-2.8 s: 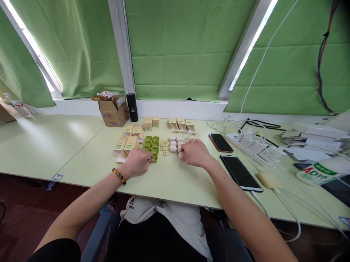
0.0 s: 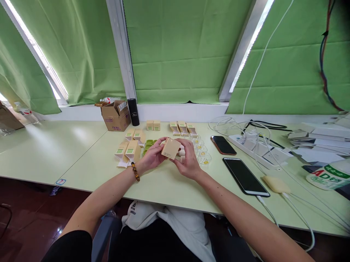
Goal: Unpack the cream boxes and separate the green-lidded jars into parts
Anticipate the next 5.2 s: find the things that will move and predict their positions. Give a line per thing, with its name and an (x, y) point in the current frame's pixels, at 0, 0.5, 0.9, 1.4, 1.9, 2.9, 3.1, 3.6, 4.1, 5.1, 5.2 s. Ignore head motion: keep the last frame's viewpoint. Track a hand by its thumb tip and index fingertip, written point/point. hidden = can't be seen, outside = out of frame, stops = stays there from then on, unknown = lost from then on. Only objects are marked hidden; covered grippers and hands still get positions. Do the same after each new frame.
left hand: (167, 144)/(169, 139) (173, 151)/(170, 140) (162, 143)/(167, 138) (170, 151)/(166, 139) (170, 153)/(172, 146) (169, 153)/(170, 144) (168, 153)/(172, 142) (168, 153)/(170, 137) (165, 149)/(166, 135) (165, 150)/(172, 138) (167, 151)/(174, 140)
right hand: (172, 157)/(175, 141) (174, 155)/(177, 138) (177, 154)/(181, 140) (179, 150)/(180, 140) (177, 153)/(178, 140) (185, 146)/(188, 136) (192, 144)/(190, 135) (182, 150)/(175, 145) (176, 152)/(175, 154) (188, 139)/(190, 142) (187, 140)/(189, 142)

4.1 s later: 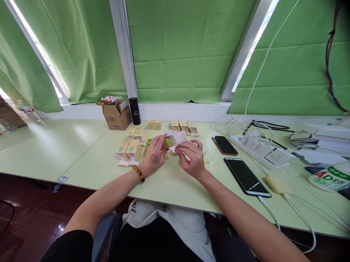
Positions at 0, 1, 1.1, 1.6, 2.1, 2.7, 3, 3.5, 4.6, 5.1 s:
cream cardboard box with green label: (170, 142) (173, 143) (172, 142) (160, 133) (159, 134) (160, 136) (164, 137) (170, 132) stops
green jar lid: hidden (185, 142) (183, 143) (181, 148) (171, 165) stops
clear plastic jar base: hidden (178, 144) (177, 146) (176, 152) (170, 171) stops
small gold lid ring: hidden hidden hidden (186, 143) (171, 159) stops
left hand: (166, 148)/(167, 134) (166, 149)/(173, 138) (168, 150)/(175, 139) (159, 140)/(155, 127) (157, 135)/(158, 130) (156, 134)/(163, 133) (161, 137)/(166, 135) (158, 137)/(162, 131) (166, 147)/(162, 133) (167, 145)/(164, 134)
right hand: (177, 151)/(176, 153) (189, 139)/(191, 141) (188, 139)/(190, 141) (184, 142)/(186, 144) (173, 159)/(172, 161) (172, 159)/(170, 159) (174, 148)/(172, 145) (172, 134)/(171, 139) (170, 137)/(170, 138) (174, 134)/(173, 139)

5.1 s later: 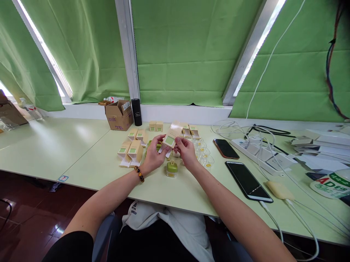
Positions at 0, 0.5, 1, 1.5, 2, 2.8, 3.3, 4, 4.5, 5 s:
cream cardboard box with green label: (172, 137) (172, 137) (172, 141) (171, 139) (171, 140) (166, 126) (167, 127) (170, 128) stops
green jar lid: (172, 167) (172, 167) (172, 167) (172, 167) (172, 167) (172, 167) (172, 167) (172, 167) (172, 166) (171, 158)
clear plastic jar base: (172, 174) (172, 174) (172, 174) (172, 174) (172, 174) (172, 174) (172, 174) (172, 174) (172, 173) (172, 164)
small gold lid ring: (172, 162) (172, 162) (172, 162) (172, 162) (172, 162) (172, 162) (172, 162) (172, 162) (171, 157) (169, 152)
left hand: (170, 146)/(166, 136) (170, 147)/(165, 136) (164, 142)/(165, 137) (168, 143)/(166, 142) (156, 142)/(160, 140) (167, 127)/(163, 132) (171, 125)/(169, 127) (170, 135)/(170, 134) (173, 175)/(174, 164) (173, 164)/(172, 157)
right hand: (176, 136)/(175, 141) (177, 136)/(174, 140) (176, 138)/(177, 138) (178, 135)/(176, 138) (179, 147)/(181, 139) (187, 142)/(185, 139) (180, 148)/(177, 147) (185, 146)/(179, 146) (182, 150)/(180, 144) (178, 155)/(176, 147)

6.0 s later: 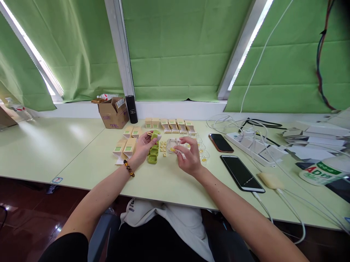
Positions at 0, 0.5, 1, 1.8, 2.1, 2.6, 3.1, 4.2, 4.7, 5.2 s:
green jar lid: (155, 135) (154, 135) (155, 135) (156, 136) (156, 136) (160, 137) (174, 138) (169, 142) stops
clear plastic jar base: (172, 146) (176, 143) (191, 146) (193, 157) stops
white inner jar cup: (159, 138) (158, 137) (158, 138) (160, 138) (161, 138) (163, 137) (169, 137) (166, 142) stops
left hand: (158, 139)/(155, 133) (158, 138)/(154, 133) (158, 138)/(155, 133) (159, 139)/(157, 135) (160, 138)/(158, 134) (159, 136)/(163, 140) (167, 139)/(168, 133) (166, 145)/(169, 138) (168, 147)/(171, 141) (168, 148)/(169, 142)
right hand: (178, 151)/(175, 148) (175, 146)/(180, 137) (192, 146)/(194, 148) (196, 159)/(195, 160) (195, 153)/(192, 146) (162, 146)/(165, 134) (167, 143)/(171, 132) (169, 142)/(166, 135) (170, 144)/(165, 139) (170, 144)/(163, 139)

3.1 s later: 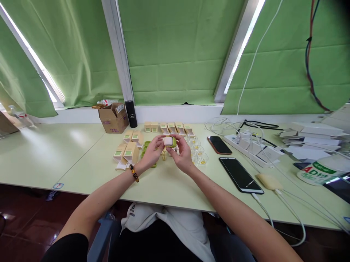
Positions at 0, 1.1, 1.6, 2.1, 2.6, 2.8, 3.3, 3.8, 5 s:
green jar lid: (173, 142) (168, 146) (168, 146) (168, 146) (168, 146) (168, 146) (172, 140) (176, 138) (179, 136)
white inner jar cup: (168, 141) (165, 145) (167, 147) (166, 147) (163, 146) (163, 145) (152, 135) (153, 135) (173, 159)
left hand: (166, 143)/(167, 137) (165, 149)/(168, 142) (168, 150)/(170, 145) (167, 151)/(168, 146) (165, 149)/(165, 142) (165, 148)/(164, 142) (149, 132)/(152, 133) (151, 133)/(152, 132) (176, 161)/(173, 159)
right hand: (167, 147)/(170, 136) (168, 146)/(165, 138) (170, 147)/(165, 143) (170, 147)/(162, 143) (166, 151)/(163, 140) (165, 149)/(163, 140) (171, 142)/(172, 136) (175, 139)/(176, 134) (178, 137)/(179, 133)

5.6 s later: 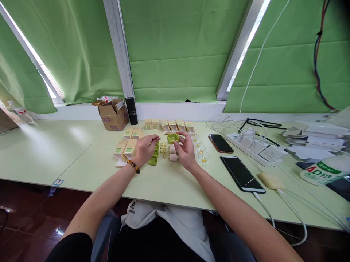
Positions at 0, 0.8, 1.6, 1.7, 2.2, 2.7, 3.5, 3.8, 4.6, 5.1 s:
green jar lid: (173, 138) (168, 141) (171, 143) (171, 143) (169, 145) (169, 143) (167, 144) (167, 146) (168, 144) (168, 143)
small gold lid ring: hidden hidden hidden hidden (165, 146) (166, 139) hidden hidden hidden hidden
left hand: (158, 138)/(160, 138) (165, 146)/(164, 141) (165, 144)/(167, 141) (164, 143)/(166, 142) (164, 144)/(166, 145) (165, 146)/(166, 140) (168, 148)/(169, 139) (169, 150)/(172, 141) (167, 148)/(170, 140) (166, 146)/(168, 138)
right hand: (174, 141)/(177, 134) (165, 151)/(171, 137) (169, 148)/(169, 139) (169, 148)/(168, 138) (169, 149)/(166, 140) (168, 146)/(167, 135) (172, 146)/(167, 143) (172, 145)/(168, 146) (172, 145)/(169, 149) (172, 146)/(169, 150)

